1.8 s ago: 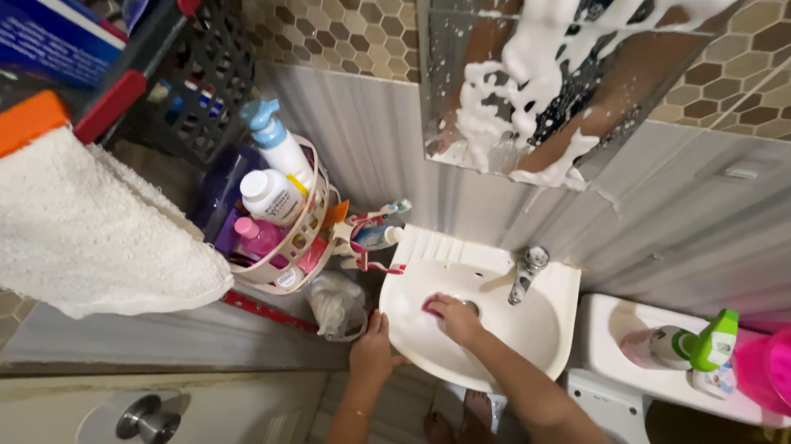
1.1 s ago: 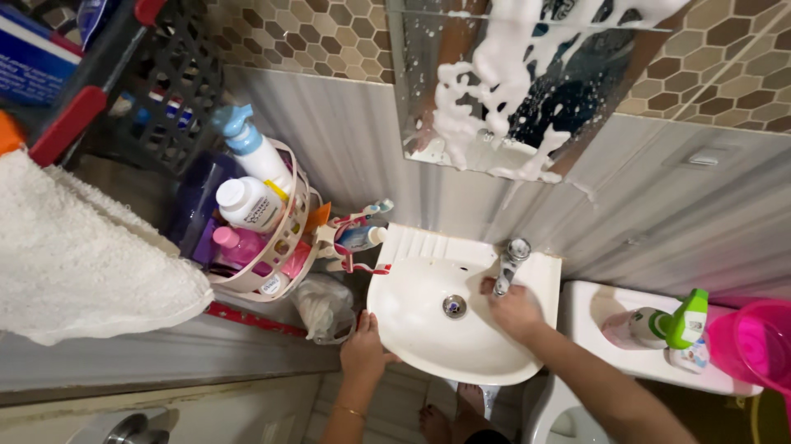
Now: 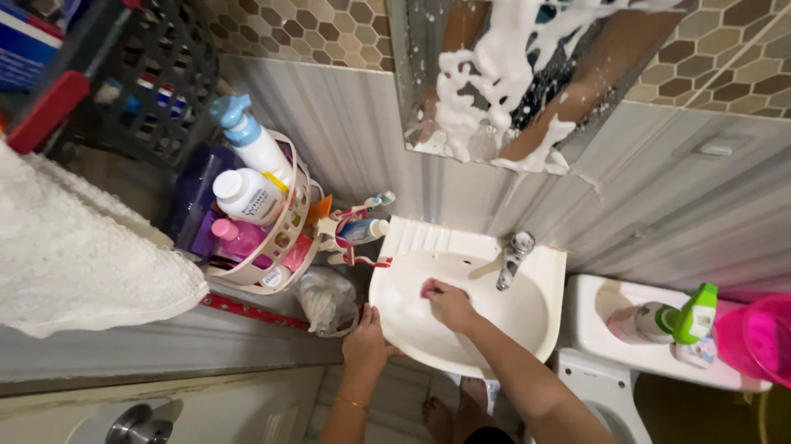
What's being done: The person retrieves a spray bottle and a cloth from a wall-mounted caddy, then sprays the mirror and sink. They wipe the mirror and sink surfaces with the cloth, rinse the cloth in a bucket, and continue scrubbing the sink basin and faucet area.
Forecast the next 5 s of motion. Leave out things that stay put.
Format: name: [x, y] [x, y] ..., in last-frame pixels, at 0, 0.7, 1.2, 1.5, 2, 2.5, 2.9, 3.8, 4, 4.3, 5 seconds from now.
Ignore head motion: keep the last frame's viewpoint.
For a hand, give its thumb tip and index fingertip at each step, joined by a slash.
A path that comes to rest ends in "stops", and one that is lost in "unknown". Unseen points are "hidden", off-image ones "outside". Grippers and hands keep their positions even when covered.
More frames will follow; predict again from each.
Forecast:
small pink scrubbing cloth: [429, 290] [463, 293] [461, 296] [448, 306] [453, 303] [505, 340] [505, 302] [535, 295] [539, 265] [541, 257] [529, 279]
left hand: [401, 355]/[371, 307] [403, 353]/[372, 305] [402, 355]/[373, 307] [403, 356]/[373, 307] [403, 356]/[373, 307] [401, 354]/[372, 306] [399, 355]/[371, 307] [394, 354]/[370, 308] [393, 353]/[369, 308] [387, 348]/[370, 316] [398, 355]/[371, 312]
right hand: [428, 297]/[421, 294] [466, 306]/[464, 296] [462, 314]/[461, 304] [446, 317]/[443, 313] [453, 316]/[447, 308] [501, 346]/[501, 343] [507, 311]/[510, 307] [550, 320]/[538, 296] [551, 289]/[541, 269] [547, 276]/[540, 262] [548, 298]/[532, 279]

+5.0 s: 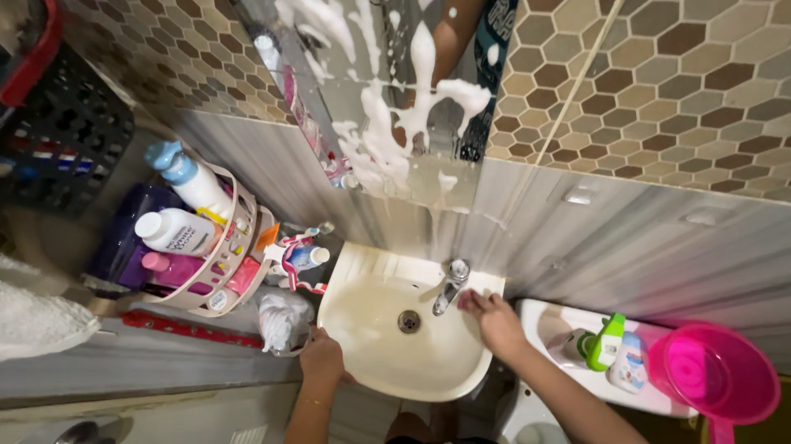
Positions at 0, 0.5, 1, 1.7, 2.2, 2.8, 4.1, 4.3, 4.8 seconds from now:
small pink scrubbing cloth: [467, 300] [469, 322] [447, 261] [434, 292] [398, 268] [351, 254] [366, 253] [338, 274] [317, 308]
left hand: [348, 376]/[322, 334] [356, 384]/[319, 328] [359, 383]/[320, 329] [360, 383]/[321, 329] [355, 376]/[322, 330] [355, 383]/[323, 332] [356, 379]/[322, 329] [353, 377]/[322, 330] [302, 337]/[295, 323]
right hand: [485, 318]/[470, 300] [479, 340]/[467, 323] [464, 283]/[449, 262] [449, 309]/[436, 294] [411, 285]/[402, 274] [361, 265]/[357, 257] [376, 268]/[368, 257] [347, 287]/[339, 274] [335, 320]/[321, 313]

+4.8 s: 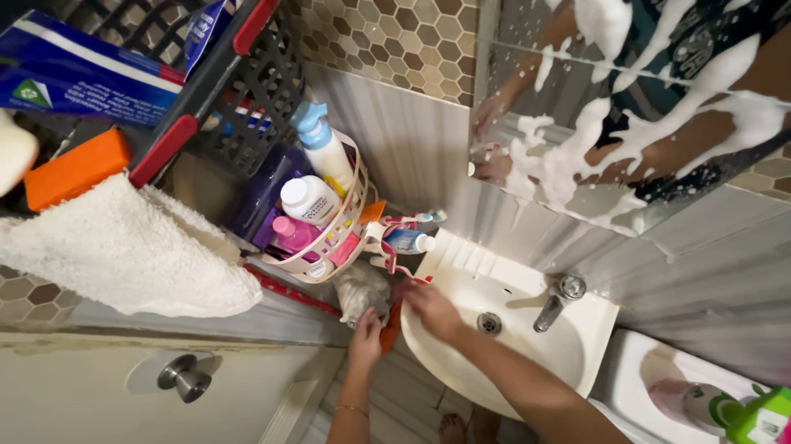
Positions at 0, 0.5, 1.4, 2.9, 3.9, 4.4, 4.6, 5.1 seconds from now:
small pink scrubbing cloth: [403, 290] [414, 366] [531, 382] [436, 270] [489, 301] [467, 249] [467, 261] [443, 267]
left hand: [379, 314]/[373, 298] [391, 326]/[388, 314] [417, 347]/[410, 324] [418, 353]/[407, 326] stops
right hand: [419, 306]/[406, 296] [434, 373]/[420, 377] [529, 386]/[533, 386] [444, 286]/[439, 265] [490, 323]/[489, 298] [467, 257]/[466, 251] [471, 274]/[465, 262] [449, 278]/[447, 268]

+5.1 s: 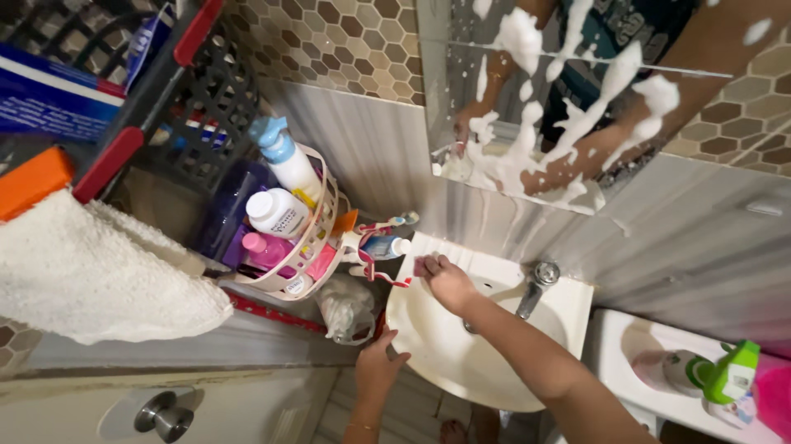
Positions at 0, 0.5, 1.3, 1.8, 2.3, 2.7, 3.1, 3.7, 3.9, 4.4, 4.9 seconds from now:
small pink scrubbing cloth: [423, 266] [409, 262] [489, 258] [455, 262] [502, 264] [460, 269] [463, 277] [414, 297] [407, 321] [431, 310] [497, 370]
right hand: [429, 276]/[426, 267] [418, 274]/[410, 258] [492, 281]/[489, 268] [461, 282]/[460, 257] [493, 287]/[497, 271] [466, 293]/[460, 267] [469, 298]/[466, 274] [420, 307]/[410, 294] [414, 322]/[402, 313] [432, 315]/[425, 312] [504, 376]/[485, 371]

